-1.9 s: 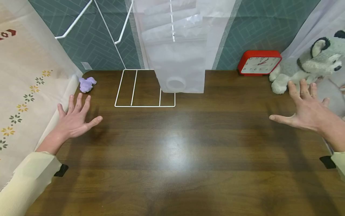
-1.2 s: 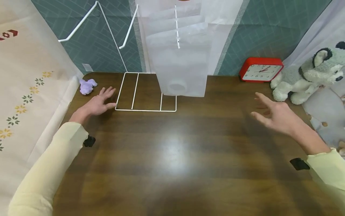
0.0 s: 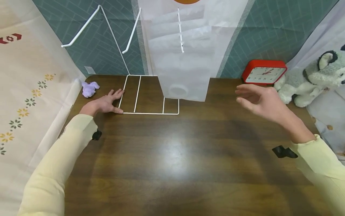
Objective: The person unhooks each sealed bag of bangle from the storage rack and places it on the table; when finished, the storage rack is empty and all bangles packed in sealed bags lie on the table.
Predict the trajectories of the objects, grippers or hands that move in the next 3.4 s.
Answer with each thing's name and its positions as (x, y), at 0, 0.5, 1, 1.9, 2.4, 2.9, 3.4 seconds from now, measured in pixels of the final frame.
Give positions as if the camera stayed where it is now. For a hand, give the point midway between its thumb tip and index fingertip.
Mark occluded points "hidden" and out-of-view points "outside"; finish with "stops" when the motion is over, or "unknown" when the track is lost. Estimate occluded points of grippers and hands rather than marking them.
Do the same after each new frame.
sealed bag with white bangle: (184, 72) (184, 72) (184, 72) (184, 70) (182, 72) (182, 76) (183, 79)
right hand: (236, 96) (218, 60) (202, 46) (190, 44) (189, 45) (190, 48) (193, 49)

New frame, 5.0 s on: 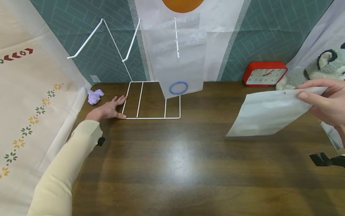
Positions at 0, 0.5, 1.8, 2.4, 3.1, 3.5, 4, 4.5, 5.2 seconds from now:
sealed bag with white bangle: (268, 112) hidden (259, 107) (257, 108) (255, 109) (254, 108) (251, 113) stops

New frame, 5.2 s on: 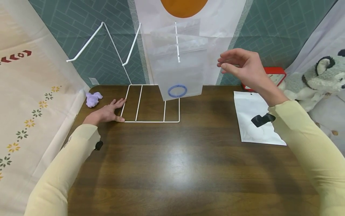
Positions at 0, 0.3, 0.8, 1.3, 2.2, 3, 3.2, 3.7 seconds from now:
sealed bag with blue bangle: (178, 71) (178, 71) (178, 71) (179, 70) (180, 72) (179, 73) (180, 74) (181, 79)
right hand: (220, 61) (214, 55) (209, 49) (203, 48) (190, 46) (184, 46) (184, 47) (185, 50)

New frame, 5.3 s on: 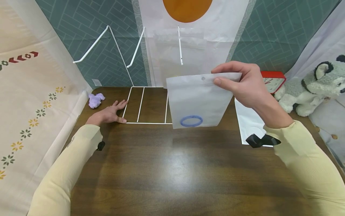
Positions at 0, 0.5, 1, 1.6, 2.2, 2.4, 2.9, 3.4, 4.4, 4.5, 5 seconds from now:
sealed bag with blue bangle: (199, 102) (217, 113) (223, 122) (223, 117) (221, 118) (220, 117) (218, 115) (215, 114) stops
right hand: (213, 76) (233, 92) (238, 101) (236, 91) (229, 91) (227, 90) (223, 89) (219, 88) (218, 87) (218, 87) (220, 84)

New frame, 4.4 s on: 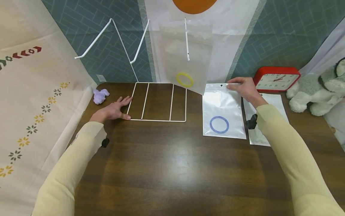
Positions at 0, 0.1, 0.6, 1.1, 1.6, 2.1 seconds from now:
right hand: (226, 84) (226, 84) (228, 81) (231, 71) (221, 55) (211, 43)

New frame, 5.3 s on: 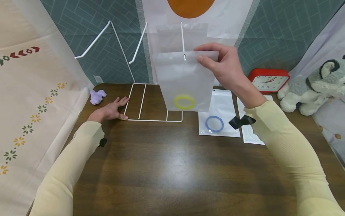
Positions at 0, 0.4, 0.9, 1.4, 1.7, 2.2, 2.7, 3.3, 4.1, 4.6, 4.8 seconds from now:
sealed bag with yellow bangle: (187, 82) (186, 85) (186, 90) (183, 117) (183, 130) (183, 152) (180, 142) (178, 150) (178, 155) stops
right hand: (195, 53) (196, 57) (200, 62) (198, 93) (200, 110) (198, 127) (190, 112) (186, 119) (183, 124) stops

